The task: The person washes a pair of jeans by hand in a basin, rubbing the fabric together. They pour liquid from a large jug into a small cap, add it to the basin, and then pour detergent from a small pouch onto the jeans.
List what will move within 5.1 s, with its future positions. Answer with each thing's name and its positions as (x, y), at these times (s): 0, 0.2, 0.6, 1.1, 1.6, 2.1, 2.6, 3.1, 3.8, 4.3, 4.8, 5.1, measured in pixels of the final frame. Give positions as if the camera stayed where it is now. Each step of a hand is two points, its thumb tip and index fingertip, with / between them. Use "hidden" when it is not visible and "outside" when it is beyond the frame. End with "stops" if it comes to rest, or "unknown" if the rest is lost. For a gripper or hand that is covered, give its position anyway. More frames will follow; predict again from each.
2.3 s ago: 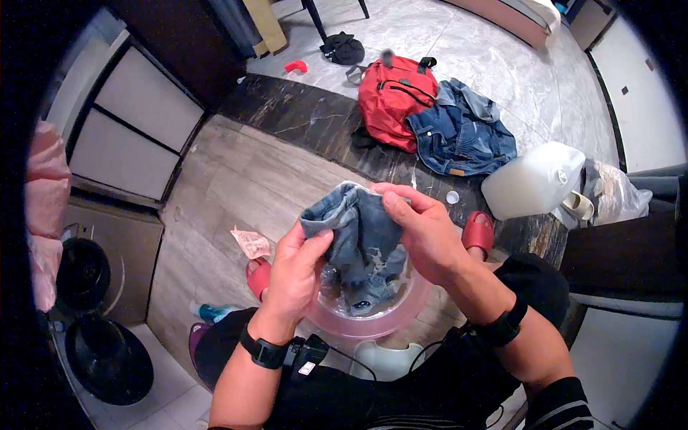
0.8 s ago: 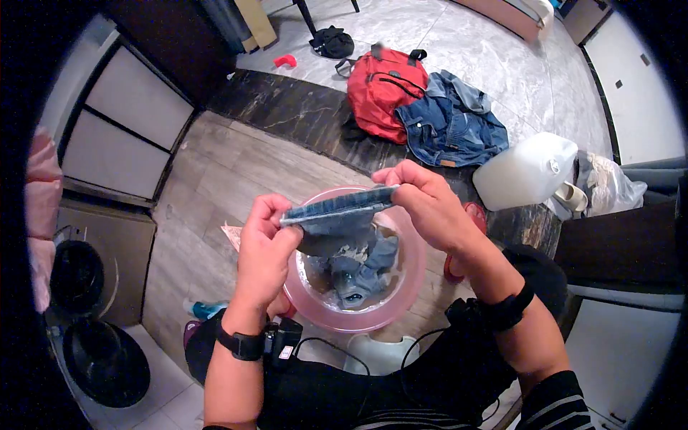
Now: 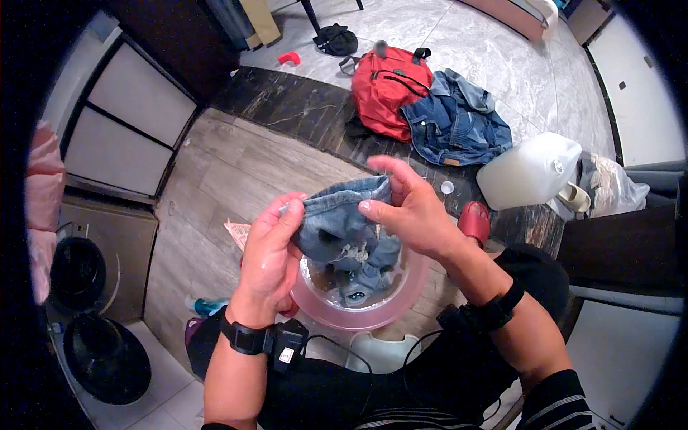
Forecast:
ripped light blue jeans: (344, 239) (343, 241) (346, 239) (342, 255) (355, 283) (354, 294) (350, 298) (348, 302) (357, 294) (348, 296) (344, 295) (355, 247)
left hand: (294, 199)/(308, 196) (285, 196)/(303, 194) (303, 209)/(299, 198) (313, 198)/(315, 193) (331, 194)/(332, 185) (341, 204)/(334, 190) (330, 201)/(332, 183) (342, 203)/(345, 185) (342, 204)/(343, 188) (334, 204)/(335, 185) (348, 200)/(348, 183) (312, 187)/(323, 176)
right hand: (364, 205)/(364, 182) (370, 211)/(371, 190) (374, 197)/(379, 190) (342, 198)/(345, 188) (341, 180)/(337, 169) (332, 206)/(326, 183) (344, 195)/(338, 179) (324, 233)/(319, 215) (339, 203)/(338, 180) (337, 204)/(331, 183) (332, 233)/(325, 210) (381, 155)/(374, 154)

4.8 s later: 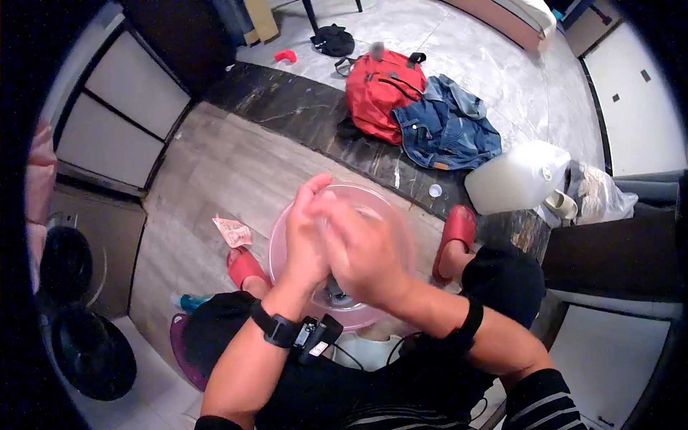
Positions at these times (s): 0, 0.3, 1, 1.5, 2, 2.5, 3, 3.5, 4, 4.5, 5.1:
ripped light blue jeans: (335, 290) (347, 243) (338, 243) (345, 243) (345, 244) (346, 245) (339, 249) (349, 273) (361, 271) (354, 277) (336, 286)
left hand: (342, 197)/(341, 180) (308, 182)/(318, 172) (321, 209)/(313, 193) (319, 206)/(310, 198) (319, 208)/(311, 199) (319, 210)/(315, 198) (285, 197)/(304, 200) (321, 202)/(330, 195) (332, 194)/(329, 177) (334, 204)/(325, 179) (322, 204)/(325, 185)
right hand: (326, 227)/(319, 205) (376, 155)/(368, 153) (361, 199)/(366, 190) (362, 196)/(354, 186) (361, 195)/(356, 189) (358, 198)/(356, 190) (349, 211)/(347, 202) (341, 211)/(342, 204) (347, 199)/(344, 181) (344, 197)/(344, 173) (335, 219)/(327, 200)

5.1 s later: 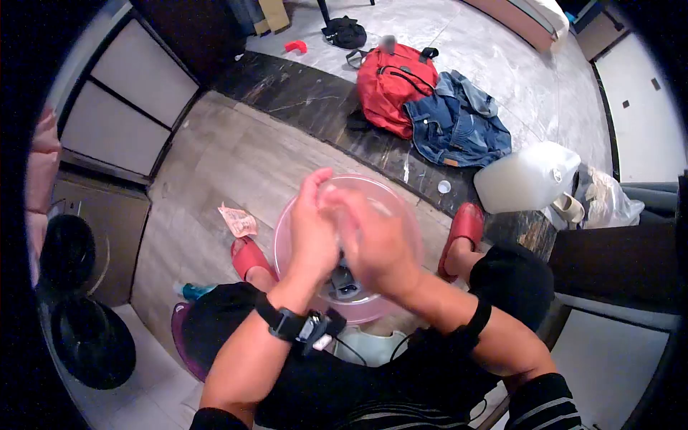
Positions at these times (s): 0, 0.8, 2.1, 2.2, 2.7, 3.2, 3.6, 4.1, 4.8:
ripped light blue jeans: (344, 279) (361, 270) (352, 235) (350, 232) (351, 225) (387, 215) (356, 231) (378, 214) (399, 192)
left hand: (332, 195)/(336, 176) (343, 193)/(345, 177) (322, 189)/(315, 182) (316, 183)/(308, 172) (308, 171)/(306, 152) (367, 219)/(376, 219) (316, 187)/(350, 192) (362, 223)/(368, 215) (377, 232)/(372, 198)
right hand: (347, 211)/(338, 190) (355, 201)/(351, 179) (374, 180)/(378, 168) (364, 198)/(373, 172) (376, 183)/(354, 183) (445, 129)/(420, 130) (375, 205)/(357, 208) (394, 172)/(365, 185) (443, 137)/(418, 136)

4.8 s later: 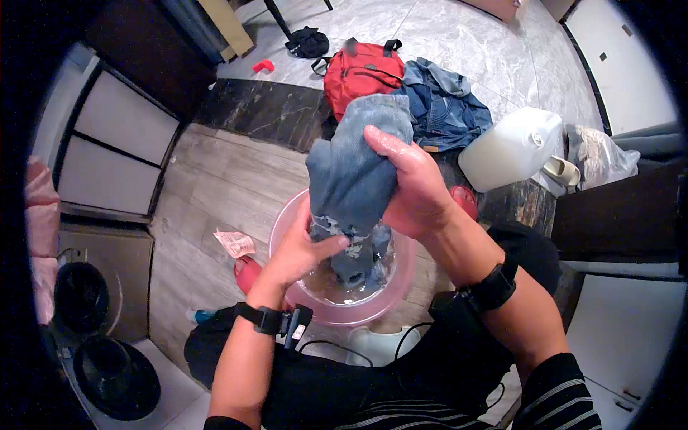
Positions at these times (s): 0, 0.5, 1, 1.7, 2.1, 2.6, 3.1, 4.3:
ripped light blue jeans: (353, 188) (372, 192) (332, 258) (344, 251) (358, 253) (357, 254) (358, 253) (357, 237)
left hand: (345, 231)/(337, 200) (330, 229)/(348, 237) (298, 237)/(330, 230) (320, 229)/(343, 224) (340, 233)/(361, 227) (338, 221)/(358, 218) (342, 224)/(362, 221) (344, 242)/(355, 229)
right hand: (373, 126)/(350, 130) (454, 96)/(406, 92) (337, 275)/(333, 242) (344, 211)/(343, 213) (356, 199)/(354, 206) (349, 200)/(352, 204) (351, 198)/(353, 202) (397, 141)/(376, 157)

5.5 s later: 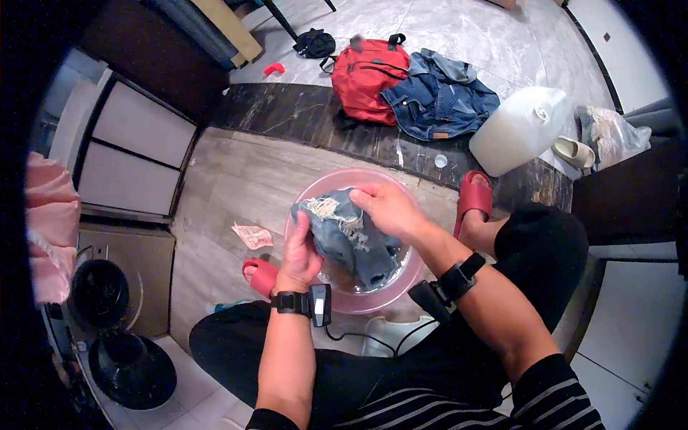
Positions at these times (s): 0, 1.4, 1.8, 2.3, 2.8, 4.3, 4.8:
ripped light blue jeans: (348, 234) (352, 204) (342, 222) (352, 222) (339, 244) (330, 216) (316, 217)
small translucent plastic cap: (441, 161) (441, 161) (441, 161) (441, 161) (441, 161) (439, 163) (390, 123)
left hand: (299, 209)/(323, 201) (334, 224)/(350, 216) (355, 221)/(344, 191) (316, 209)/(345, 193) (309, 210)/(340, 191) (286, 222)/(298, 215) (275, 208)/(298, 188)
right hand: (353, 196)/(348, 198) (367, 182)/(344, 165) (352, 190)/(332, 193) (353, 164)/(346, 167) (321, 213)/(325, 175) (436, 167)/(441, 155) (393, 134)/(385, 112)

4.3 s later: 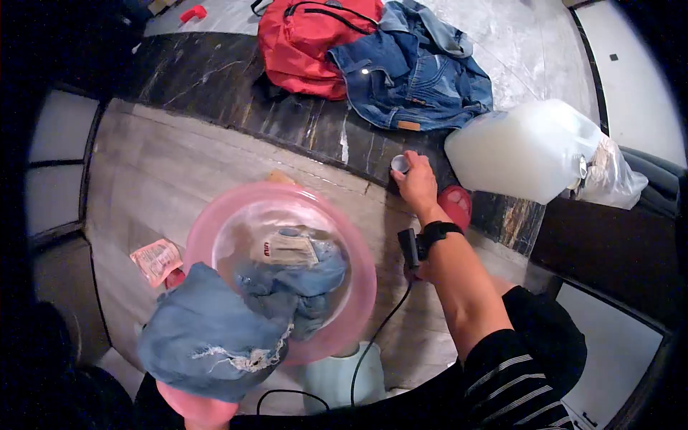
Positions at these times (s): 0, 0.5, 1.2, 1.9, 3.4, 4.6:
ripped light blue jeans: (234, 320) (213, 357) outside outside (180, 379) (231, 414)
small translucent plastic cap: (400, 164) (332, 162) hidden hidden outside outside
left hand: (174, 360)/(188, 323) (152, 338)/(170, 312) (119, 366)/(127, 384) (122, 362)/(126, 383) (136, 320)/(144, 316) (414, 374)/(379, 281)
right hand: (396, 172)/(407, 156) (349, 185)/(335, 129) unknown

